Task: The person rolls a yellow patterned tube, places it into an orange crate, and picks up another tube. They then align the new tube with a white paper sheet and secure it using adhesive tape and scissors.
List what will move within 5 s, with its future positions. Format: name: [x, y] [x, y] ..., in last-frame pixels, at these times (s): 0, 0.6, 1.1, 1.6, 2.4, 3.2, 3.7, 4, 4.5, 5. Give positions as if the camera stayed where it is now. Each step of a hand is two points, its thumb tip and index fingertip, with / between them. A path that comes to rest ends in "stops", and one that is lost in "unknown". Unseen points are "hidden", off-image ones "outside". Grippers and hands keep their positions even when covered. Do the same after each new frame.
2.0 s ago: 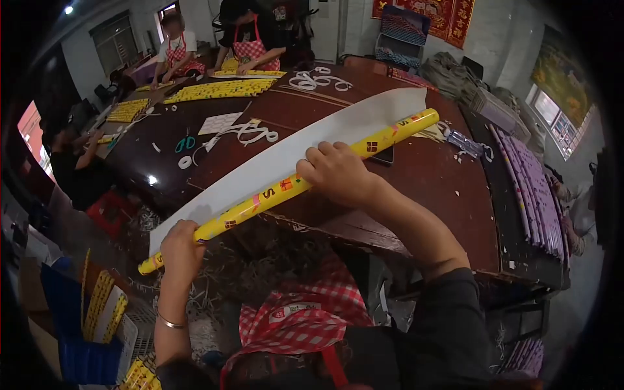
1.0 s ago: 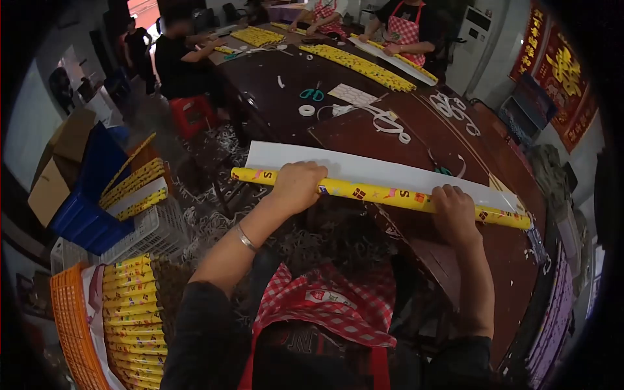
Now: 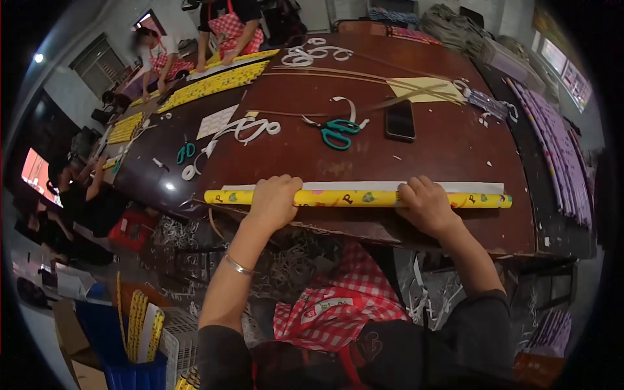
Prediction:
yellow patterned paper-wrapped tube with white flap: [353, 198] [390, 183] [369, 181] [367, 186] [395, 187] [366, 194] [369, 194] [361, 192] [372, 189] [411, 194]
small white adhesive tape roll: [274, 128] [274, 128] [274, 128] [274, 128] [274, 128] [274, 128] [274, 128] [274, 128] [346, 108] [434, 152]
left hand: [292, 201]/[295, 190] [332, 183]/[335, 165] [333, 183]/[332, 170] [330, 183]/[330, 174] [320, 183]/[320, 176] [329, 188]/[322, 179] [329, 191]/[320, 184] [296, 142]/[293, 139] [338, 104]/[341, 109] [428, 135]/[440, 144]
right hand: [400, 206]/[405, 194] [402, 198]/[415, 186] [406, 190]/[413, 184] [406, 193]/[412, 185] [400, 199]/[410, 189] [398, 206]/[408, 198] [413, 206]/[416, 198] stops

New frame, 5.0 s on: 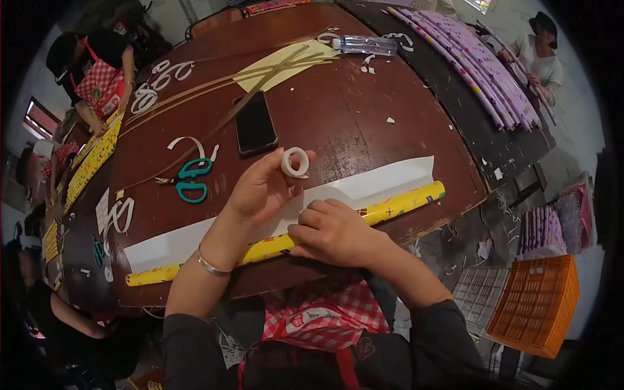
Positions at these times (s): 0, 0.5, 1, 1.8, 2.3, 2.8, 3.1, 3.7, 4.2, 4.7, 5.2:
yellow patterned paper-wrapped tube with white flap: [278, 245] [279, 239] [279, 239] [312, 224] [311, 249] [320, 249] [316, 249] [307, 264] stops
small white adhesive tape roll: [295, 162] [303, 170] [319, 174] [336, 195] [358, 203] [353, 207] [352, 204] [353, 202] [353, 203] [355, 201] [355, 198]
left hand: [276, 147]/[298, 151] [283, 153]/[305, 160] [306, 178]/[312, 157] [330, 223]/[324, 197] [326, 259]/[323, 236] [351, 216]/[358, 195] [345, 215]/[348, 204] [350, 218]/[352, 209] stops
right hand: [296, 248]/[298, 235] [307, 190]/[309, 170] [322, 190]/[323, 180] [340, 209]/[349, 202] [360, 215]/[371, 208] [357, 218]/[361, 208] [359, 215]/[359, 198] [372, 212]/[370, 198] [369, 214]/[366, 198] [364, 211]/[361, 187] [366, 207]/[363, 192]

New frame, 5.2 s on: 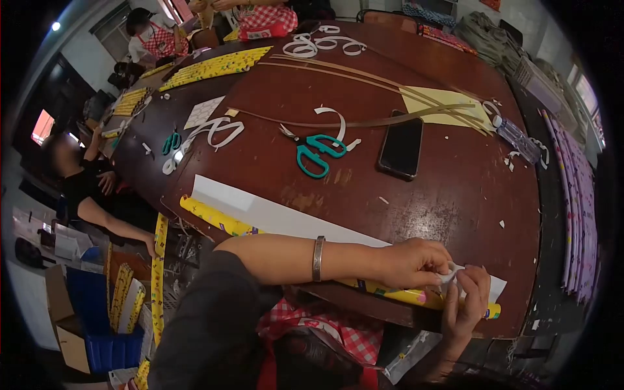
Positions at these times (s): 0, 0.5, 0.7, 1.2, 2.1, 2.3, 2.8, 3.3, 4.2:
small white adhesive tape roll: [447, 274] [444, 275] [443, 275] [444, 275] [437, 275] [435, 275] [435, 271] [434, 258] [426, 253]
left hand: [436, 284]/[438, 279] [434, 284]/[434, 279] [433, 285]/[433, 279] [432, 286]/[433, 279] [433, 287]/[431, 278] [431, 287]/[433, 279] [429, 286]/[428, 275] [429, 273]/[429, 262] [425, 269]/[423, 258]
right hand: [449, 286]/[458, 274] [452, 286]/[457, 279] [450, 286]/[453, 285] [450, 288]/[453, 289] [455, 288]/[457, 285] [465, 288]/[468, 287] [500, 289]/[500, 291] stops

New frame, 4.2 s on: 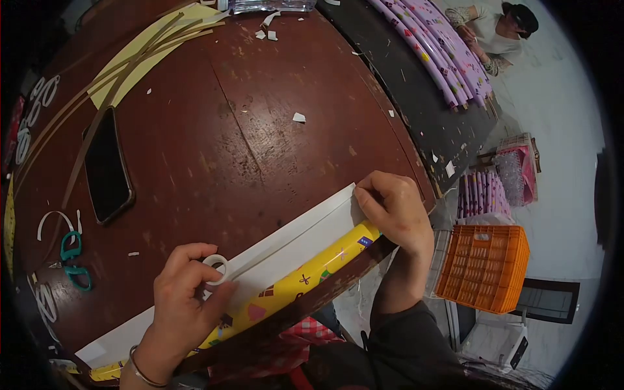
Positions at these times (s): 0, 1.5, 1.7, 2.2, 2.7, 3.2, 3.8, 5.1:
small white adhesive tape roll: [215, 269] [210, 275] [209, 275] [214, 280] [213, 282] [212, 280] [209, 279] [209, 286]
left hand: [232, 286]/[217, 279] [225, 273]/[206, 282] [225, 274]/[204, 288] [224, 274]/[204, 288] [227, 275]/[206, 290] [224, 275]/[206, 288] [222, 274]/[202, 290] [223, 291]/[199, 296]
right hand: [361, 193]/[362, 192] [359, 189]/[365, 189] [359, 191]/[365, 190] [358, 190]/[365, 191] [358, 191]/[365, 190] [360, 193]/[364, 188] [363, 187]/[370, 184] [270, 293]/[272, 262]

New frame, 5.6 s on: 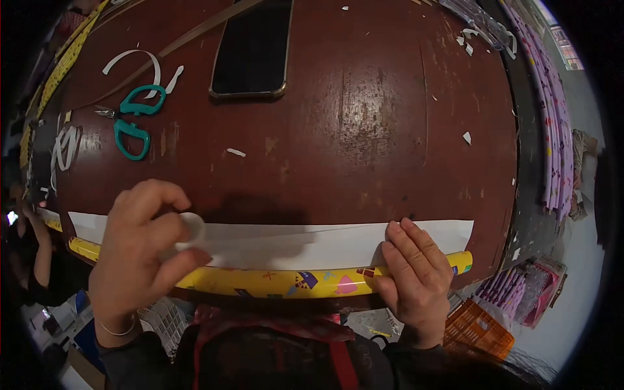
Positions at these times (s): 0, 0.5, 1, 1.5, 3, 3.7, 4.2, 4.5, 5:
small white adhesive tape roll: [189, 231] [100, 230] [113, 223] [114, 224] [120, 222] [120, 222] [124, 223] [119, 221] [69, 232]
left hand: [199, 266]/[170, 241] [109, 241]/[97, 242] [124, 224]/[110, 230] [125, 225]/[112, 231] [130, 222]/[117, 228] [129, 221]/[115, 225] [127, 220]/[116, 221] [124, 224]/[115, 223] [76, 238]/[71, 234]
right hand: [369, 277]/[388, 247] [375, 272]/[389, 246] [376, 271]/[392, 246] [382, 268]/[392, 243] [386, 268]/[392, 242] [264, 312]/[273, 261] [148, 288]/[134, 239] [148, 287]/[137, 243] [151, 282]/[136, 244]

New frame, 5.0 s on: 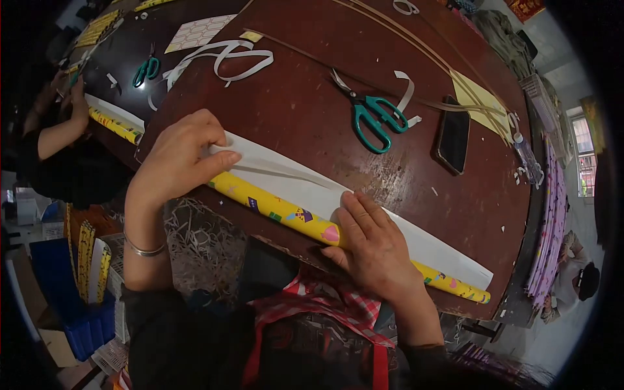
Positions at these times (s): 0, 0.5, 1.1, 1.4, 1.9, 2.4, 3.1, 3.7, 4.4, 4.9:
yellow patterned paper-wrapped tube with white flap: [327, 230] [327, 230] [327, 230] [327, 230] [327, 230] [327, 230] [327, 230] [327, 230] [324, 209] [326, 207]
small white adhesive tape roll: [220, 144] [183, 124] [186, 122] [186, 117] [179, 118] [181, 118] [182, 119] [183, 119] [175, 122] [169, 125]
left hand: [234, 158]/[214, 148] [195, 128]/[180, 125] [196, 125]/[183, 123] [191, 124]/[182, 122] [190, 119]/[177, 117] [192, 120]/[176, 116] [193, 121]/[178, 116] [192, 122]/[185, 114] [204, 115]/[186, 100] [309, 232]/[301, 180]

